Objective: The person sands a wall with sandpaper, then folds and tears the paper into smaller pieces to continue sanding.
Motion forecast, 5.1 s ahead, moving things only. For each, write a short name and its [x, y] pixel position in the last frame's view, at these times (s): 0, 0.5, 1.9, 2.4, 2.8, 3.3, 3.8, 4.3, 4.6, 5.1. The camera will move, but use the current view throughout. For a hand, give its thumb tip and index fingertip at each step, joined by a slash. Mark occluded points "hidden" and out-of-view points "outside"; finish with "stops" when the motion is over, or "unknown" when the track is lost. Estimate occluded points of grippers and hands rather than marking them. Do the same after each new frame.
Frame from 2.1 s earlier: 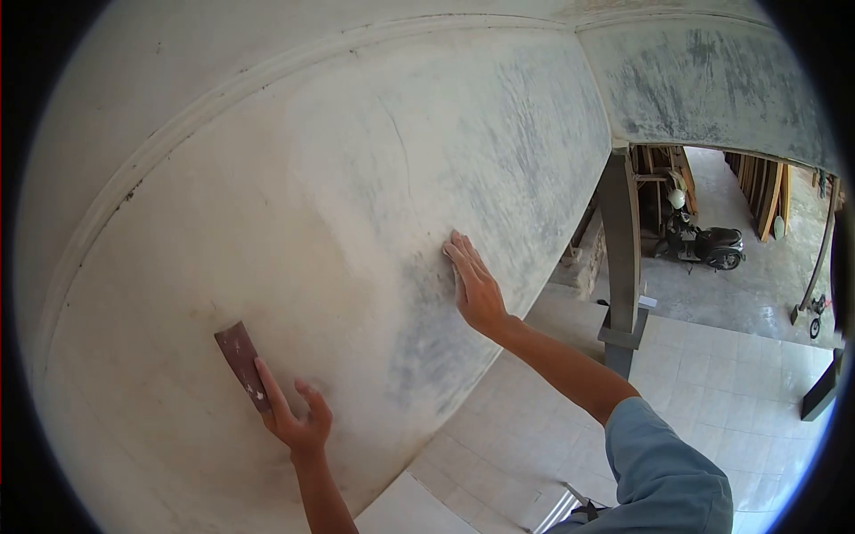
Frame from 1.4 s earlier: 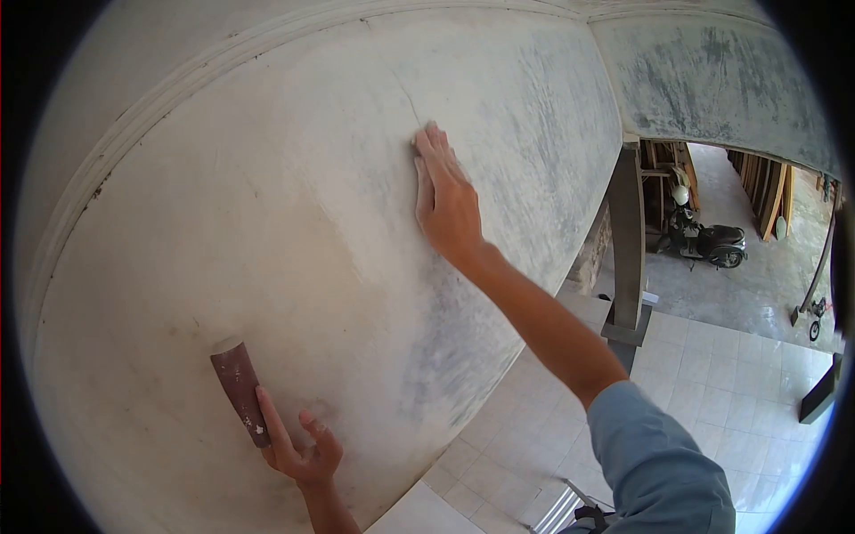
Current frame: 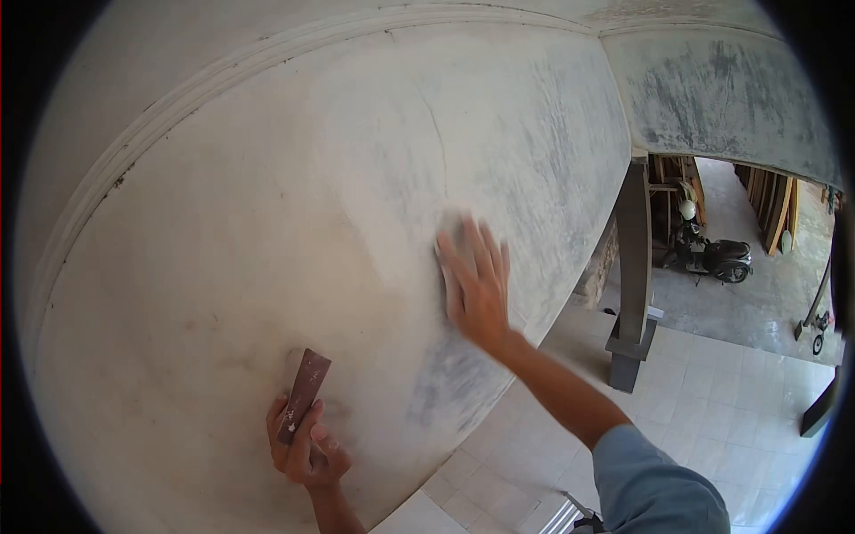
reddish-brown sandpaper piece: [432, 256] [436, 305] [397, 283] [459, 197] [425, 167] [444, 106] [451, 104] [405, 171] [437, 124] [412, 191]
right hand: [448, 268]/[439, 239] [439, 297]/[437, 265] [407, 287]/[393, 255] [465, 224]/[461, 194] [438, 179]/[431, 149] [438, 123]/[439, 103] [439, 115]/[448, 88] [420, 169]/[418, 131] [432, 146]/[437, 112] [423, 194]/[431, 148]

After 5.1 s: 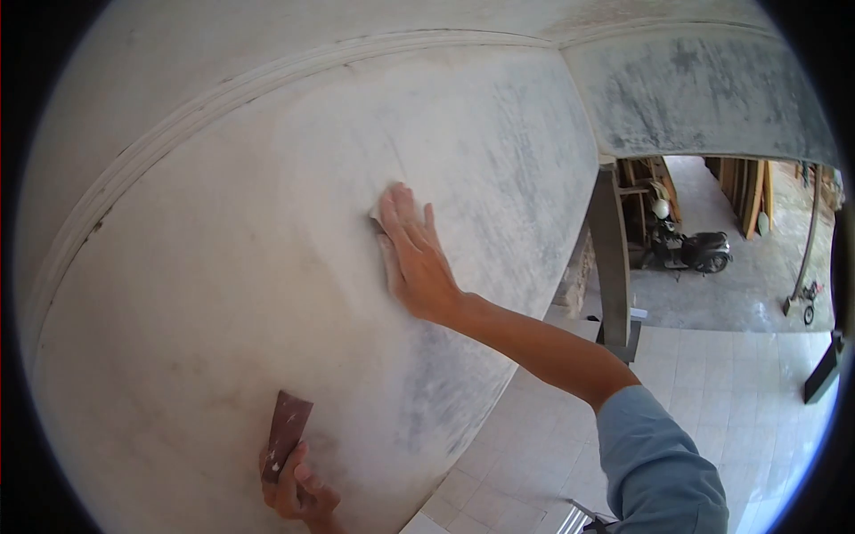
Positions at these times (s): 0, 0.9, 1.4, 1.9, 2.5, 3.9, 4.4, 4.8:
reddish-brown sandpaper piece: [378, 224] [391, 229] [403, 181] [441, 145] [407, 176] [389, 236] [400, 210] [399, 188]
right hand: [390, 226]/[394, 180] [379, 241]/[394, 186] [404, 181]/[408, 145] [435, 165]/[439, 138] [407, 190]/[412, 158] [409, 243]/[391, 210] [422, 219]/[409, 189] [411, 198]/[402, 162]

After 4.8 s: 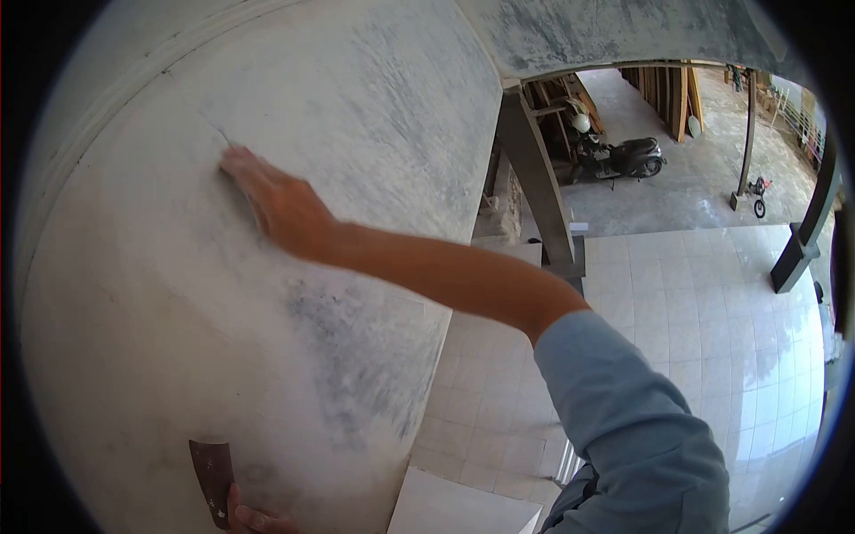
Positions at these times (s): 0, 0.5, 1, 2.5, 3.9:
reddish-brown sandpaper piece: [238, 180] [242, 120] [269, 67] [165, 203] [139, 215]
right hand: [255, 185]/[232, 151] [260, 127]/[251, 106] [264, 86]/[267, 71] [184, 202]/[157, 169] [168, 238]/[139, 208]

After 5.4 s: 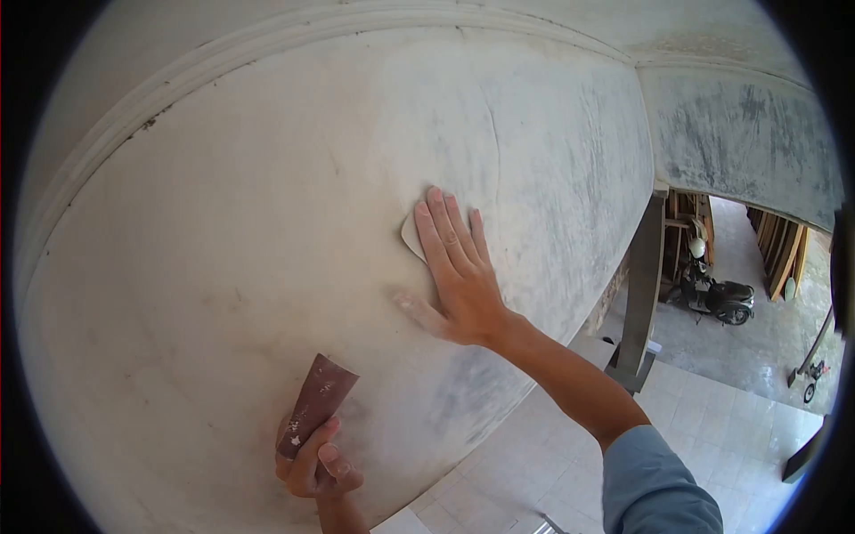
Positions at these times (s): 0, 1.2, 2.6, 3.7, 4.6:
reddish-brown sandpaper piece: [415, 235] [470, 198] [479, 177] [441, 117] [427, 189]
right hand: [389, 269]/[419, 184] [471, 213]/[471, 205] [474, 166]/[478, 171] [432, 128]/[454, 143] [434, 159]/[449, 163]

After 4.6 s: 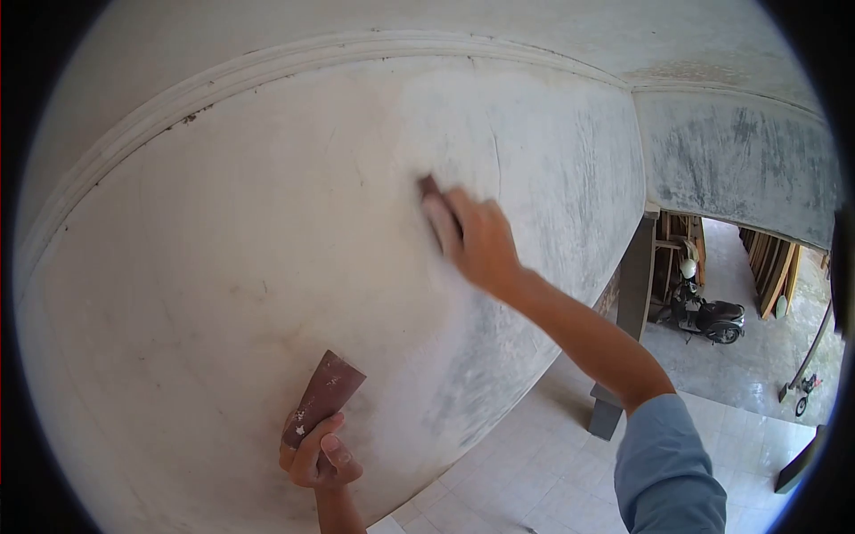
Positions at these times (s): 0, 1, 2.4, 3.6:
reddish-brown sandpaper piece: [436, 204] [468, 145] [482, 108] [462, 154]
right hand: [443, 178]/[455, 183] [469, 136]/[478, 144] [468, 116]/[475, 126] [471, 142]/[481, 151]

